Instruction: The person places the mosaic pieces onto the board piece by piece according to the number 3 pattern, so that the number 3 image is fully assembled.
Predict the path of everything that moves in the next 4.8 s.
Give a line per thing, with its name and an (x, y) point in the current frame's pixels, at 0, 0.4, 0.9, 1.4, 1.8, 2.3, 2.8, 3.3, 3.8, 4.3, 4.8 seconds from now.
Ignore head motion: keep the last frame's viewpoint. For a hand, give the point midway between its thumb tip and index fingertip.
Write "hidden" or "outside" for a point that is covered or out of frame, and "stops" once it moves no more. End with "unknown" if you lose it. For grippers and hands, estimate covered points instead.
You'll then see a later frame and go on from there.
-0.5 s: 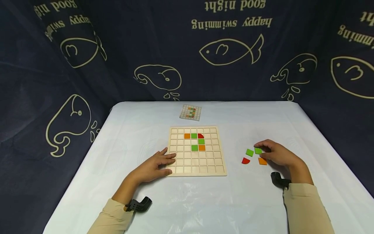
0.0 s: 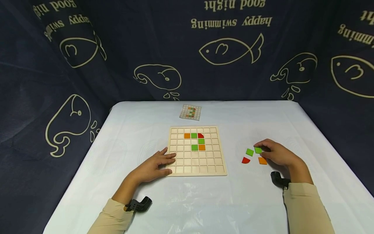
green square mosaic tile: (258, 150) (258, 150) (258, 149) (254, 146) (247, 144) (233, 141) (222, 142) (212, 145) (206, 148) (203, 152) (202, 153)
right hand: (259, 152) (259, 151) (259, 150) (256, 147) (248, 145) (234, 142) (222, 143) (212, 146) (206, 149) (202, 152) (202, 155)

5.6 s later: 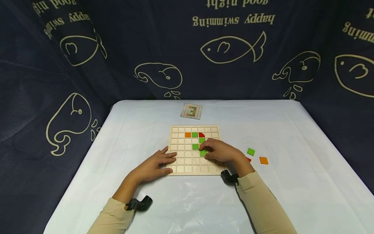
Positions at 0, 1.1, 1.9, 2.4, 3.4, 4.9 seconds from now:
right hand: (203, 154) (206, 151) (239, 146) (252, 149) (251, 151) (252, 153)

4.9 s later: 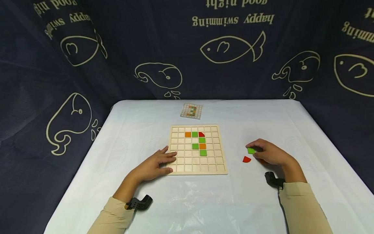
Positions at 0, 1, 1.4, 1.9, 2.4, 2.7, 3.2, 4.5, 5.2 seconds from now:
green square mosaic tile: (251, 151) (251, 151) (251, 151) (251, 150) (251, 150) (250, 150) (251, 150) (227, 144) (206, 149)
right hand: (251, 152) (252, 151) (251, 151) (252, 152) (253, 152) (252, 152) (252, 152) (228, 145) (206, 150)

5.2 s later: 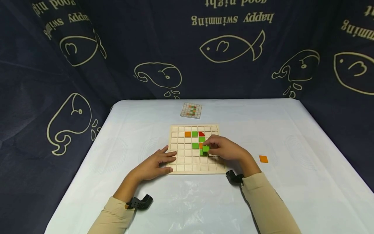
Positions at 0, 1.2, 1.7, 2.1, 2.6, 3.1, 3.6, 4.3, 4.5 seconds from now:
green square mosaic tile: (206, 149) (196, 159) stops
right hand: (206, 150) (196, 161) (196, 161) (198, 157) (221, 150) (250, 150) (263, 155) stops

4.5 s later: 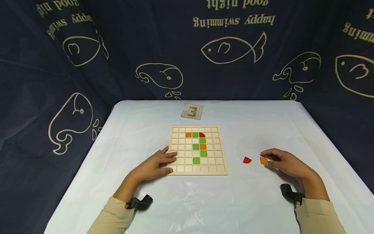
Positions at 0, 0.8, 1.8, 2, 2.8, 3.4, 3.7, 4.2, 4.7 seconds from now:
orange square mosaic tile: (264, 161) (264, 161) (264, 160) (264, 161) (263, 158) (248, 152) (238, 149) (223, 148) (207, 149)
right hand: (265, 160) (265, 160) (265, 161) (265, 162) (264, 159) (249, 153) (239, 151) (224, 149) (207, 150)

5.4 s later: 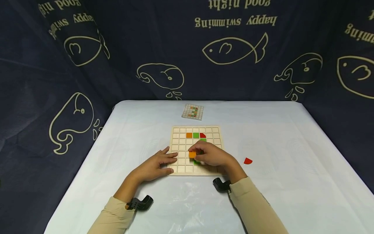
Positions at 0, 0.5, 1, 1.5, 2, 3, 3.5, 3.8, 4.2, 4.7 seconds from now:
right hand: (192, 155) (189, 160) (189, 162) (189, 162) (192, 155) (243, 151) (248, 157) stops

